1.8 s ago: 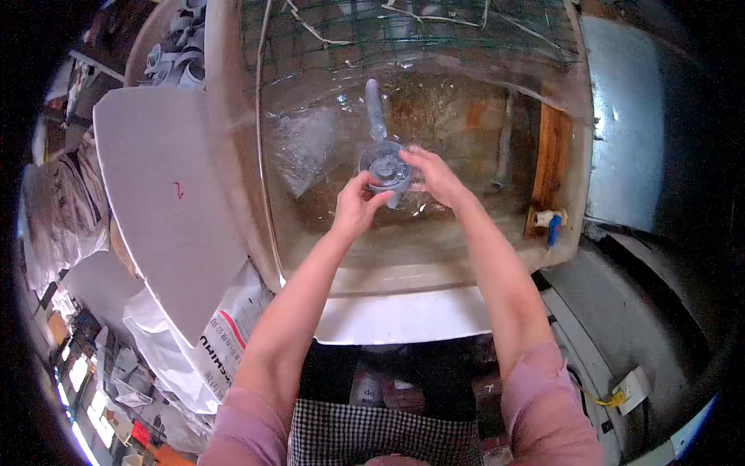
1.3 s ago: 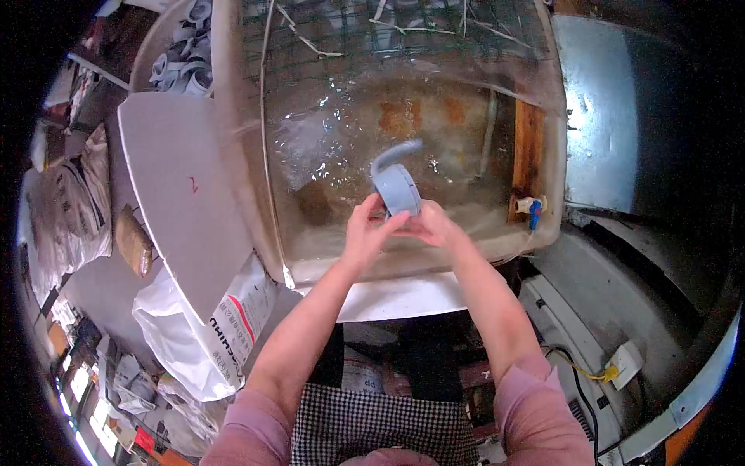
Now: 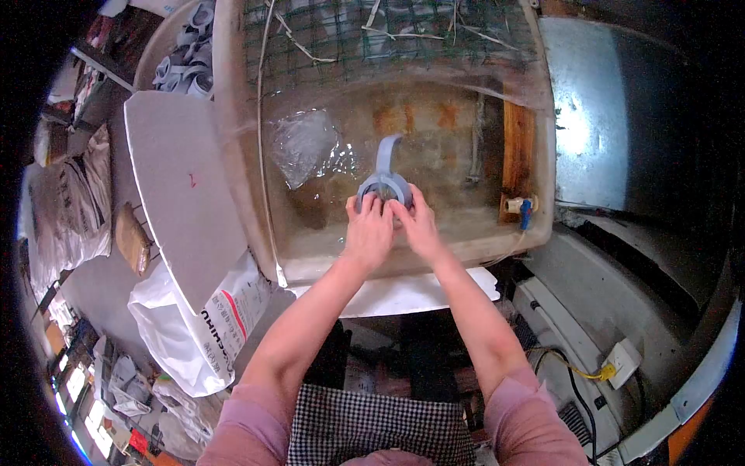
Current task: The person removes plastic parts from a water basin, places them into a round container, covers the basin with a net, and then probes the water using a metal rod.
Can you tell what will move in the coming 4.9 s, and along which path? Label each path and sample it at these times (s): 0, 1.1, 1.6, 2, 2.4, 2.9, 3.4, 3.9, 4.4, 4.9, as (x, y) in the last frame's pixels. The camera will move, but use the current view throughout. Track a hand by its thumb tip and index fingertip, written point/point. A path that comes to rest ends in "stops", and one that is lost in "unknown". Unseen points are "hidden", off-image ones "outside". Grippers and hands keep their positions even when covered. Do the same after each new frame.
long metal rod: (261, 146) (261, 146) (261, 146) (257, 120) (230, 147) (397, 217) (409, 128) (389, 116) (467, 133) (437, 99)
left hand: (393, 228)/(389, 203) (214, 357)/(203, 345) (160, 342)/(139, 332) (280, 241)/(270, 237) (249, 336)/(247, 339) (311, 341)/(301, 343) (377, 224)/(366, 230) (376, 194)/(369, 205) (431, 315)/(424, 288) (373, 362)/(363, 344)
right hand: (393, 203)/(404, 189) (394, 90)/(393, 83) (373, 179)/(377, 173) (377, 234)/(378, 228) (410, 262)/(408, 256) (437, 279)/(435, 274) (432, 261)/(431, 255) (432, 244)/(431, 239) (491, 254)/(497, 237) (472, 177)/(474, 166)

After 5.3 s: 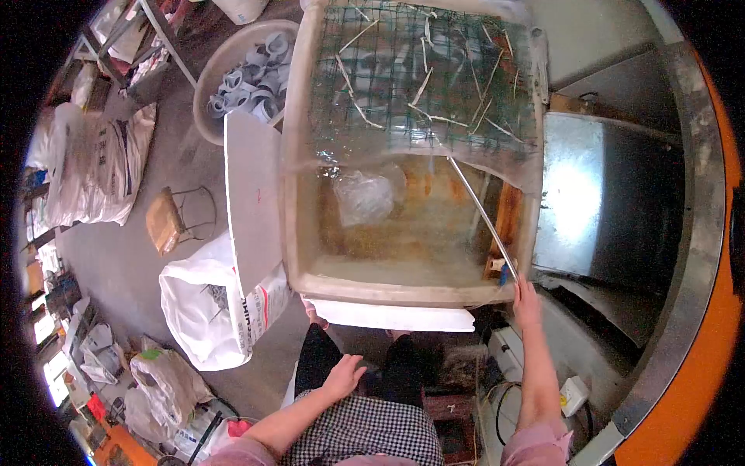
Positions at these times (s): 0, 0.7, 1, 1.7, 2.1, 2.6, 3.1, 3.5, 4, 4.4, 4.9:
long metal rod: (477, 204) (468, 230) (430, 232) (353, 180) (350, 166) (355, 169) (367, 172) (373, 166) (393, 207) (389, 195) (377, 167)
left hand: (363, 370)/(360, 358) (356, 366)/(353, 357) (348, 367)/(345, 359) (337, 350)/(334, 342) (324, 338)/(322, 330) (324, 343)/(322, 334) (323, 350)/(321, 341) (317, 350)/(315, 343) (300, 375)/(299, 368) (304, 375)/(304, 367) (308, 365)/(307, 357)
right hand: (516, 288)/(521, 271) (515, 330)/(520, 314) (505, 336)/(508, 318) (357, 226)/(361, 224) (346, 192)/(350, 192) (348, 194)/(349, 196) (364, 202)/(367, 200) (364, 190)/(365, 192) (403, 299)/(407, 293) (398, 256)/(399, 252) (385, 205)/(388, 198)

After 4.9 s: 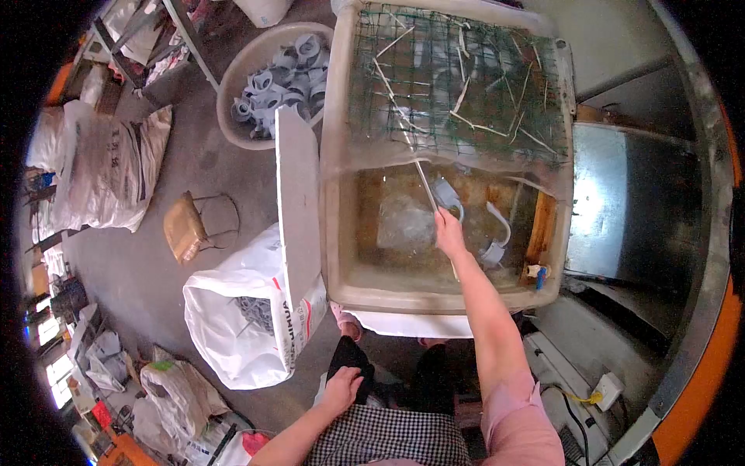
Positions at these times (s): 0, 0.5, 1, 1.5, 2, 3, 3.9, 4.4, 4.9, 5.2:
long metal rod: (421, 175) (412, 173) (406, 162) (386, 156) (427, 222) (493, 209) (474, 210) (534, 291) (535, 282) (524, 285)
gray plastic ring with curved handle: hidden hidden hidden hidden hidden (483, 178) (483, 178) (508, 182) (500, 179) (496, 185)
left hand: (361, 380)/(358, 371) (360, 377)/(357, 369) (358, 372)/(356, 364) (357, 367)/(356, 361) (363, 386)/(362, 379) (394, 389)/(392, 381) (377, 377)/(373, 370) (375, 398)/(373, 391) (392, 399)/(389, 391) (408, 378)/(406, 370)
right hand: (438, 213)/(439, 206) (422, 204)/(420, 204) (412, 187)/(409, 191) (390, 182)/(382, 183) (473, 322)/(474, 307) (509, 270)/(508, 261) (502, 282)/(501, 273) (570, 404)/(570, 392) (560, 386)/(559, 380) (551, 380)/(551, 374)

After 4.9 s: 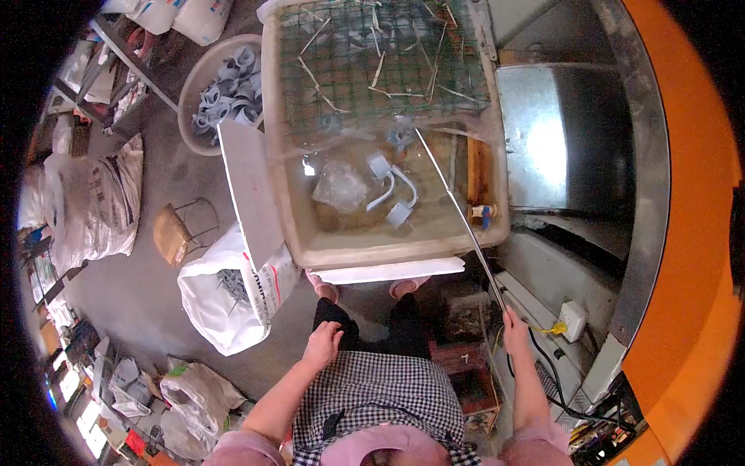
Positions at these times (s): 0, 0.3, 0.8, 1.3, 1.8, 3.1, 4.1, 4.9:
long metal rod: (461, 218) (454, 223) (431, 208) (410, 170) (426, 170) (425, 198) (404, 197) (377, 159)
gray plastic ring with curved handle: (380, 168) (380, 168) (380, 168) (380, 168) (380, 168) (391, 148) hidden hidden
left hand: (340, 333)/(338, 327) (350, 312)/(347, 306) (337, 317)/(334, 313) (345, 307)/(341, 301) (342, 310)/(339, 305) (350, 312)/(347, 306) (349, 312)/(346, 307) (341, 289)/(340, 286)
right hand: (506, 315)/(507, 309) (499, 310)/(500, 305) (501, 290)/(502, 285) (458, 214)/(460, 206) (465, 238)/(466, 227) (476, 281)/(477, 273) (445, 268)/(445, 260) (402, 194)/(404, 190)

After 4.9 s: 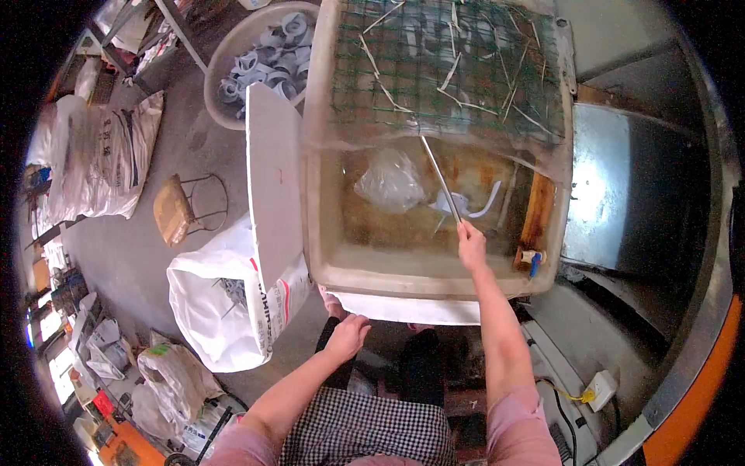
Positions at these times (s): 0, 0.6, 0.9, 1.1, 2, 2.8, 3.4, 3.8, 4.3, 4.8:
long metal rod: (440, 177) (440, 170) (429, 159) (448, 191) (497, 186) (505, 210) (511, 207) (509, 220) stops
gray plastic ring with curved handle: (452, 204) (452, 204) (452, 204) (452, 204) (452, 204) (452, 204) (434, 240) (430, 233) (425, 249) (442, 255)
left hand: (368, 328)/(367, 322) (368, 322)/(365, 316) (368, 322)/(367, 317) (370, 331)/(368, 325) (420, 338)/(419, 331) (466, 207)/(479, 187) (447, 243)/(445, 225) (427, 229)/(431, 229) (421, 246)/(424, 252) (446, 252)/(439, 254)
right hand: (460, 225)/(462, 220) (461, 221)/(462, 215) (454, 210)/(454, 202) (482, 266)/(483, 254) (518, 244)/(518, 236) (516, 279)/(517, 272) (522, 274)/(527, 268) (438, 263)/(439, 238) (434, 274)/(434, 252) (456, 283)/(459, 267)

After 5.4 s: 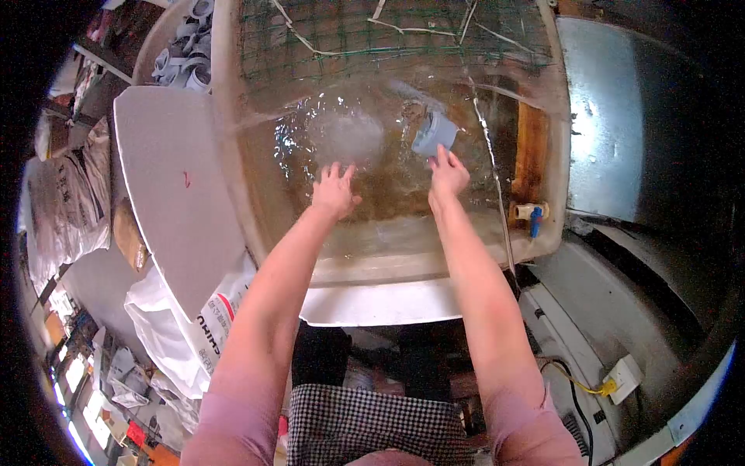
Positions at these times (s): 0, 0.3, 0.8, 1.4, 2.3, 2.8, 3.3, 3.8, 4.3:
long metal rod: (494, 169) (494, 169) (494, 169) (494, 169) (494, 169) (494, 169) (495, 173) (499, 198) (330, 252)
gray plastic ring with curved handle: (433, 133) (398, 87) hidden hidden hidden hidden hidden hidden hidden
small gray plastic sprue: hidden (382, 241) (382, 241) (406, 208) (243, 282) hidden hidden hidden hidden
clear plastic bag: (349, 137) (349, 137) (349, 137) (347, 201) (384, 215) (400, 222) stops
left hand: (358, 202)/(352, 166) (356, 219)/(348, 188) (346, 242)/(342, 209) (366, 250)/(373, 244) (238, 412)/(230, 402) (174, 419)/(169, 413) (211, 408)/(207, 404) (215, 418)/(210, 415) (204, 440)/(201, 437)
right hand: (439, 145)/(436, 149) (410, 91)/(409, 92) (405, 181)/(407, 173) (415, 223)/(416, 223) (275, 294)/(277, 280) (157, 385)/(158, 363) (511, 290)/(520, 281) (512, 310)/(509, 310) (311, 395)/(319, 392)

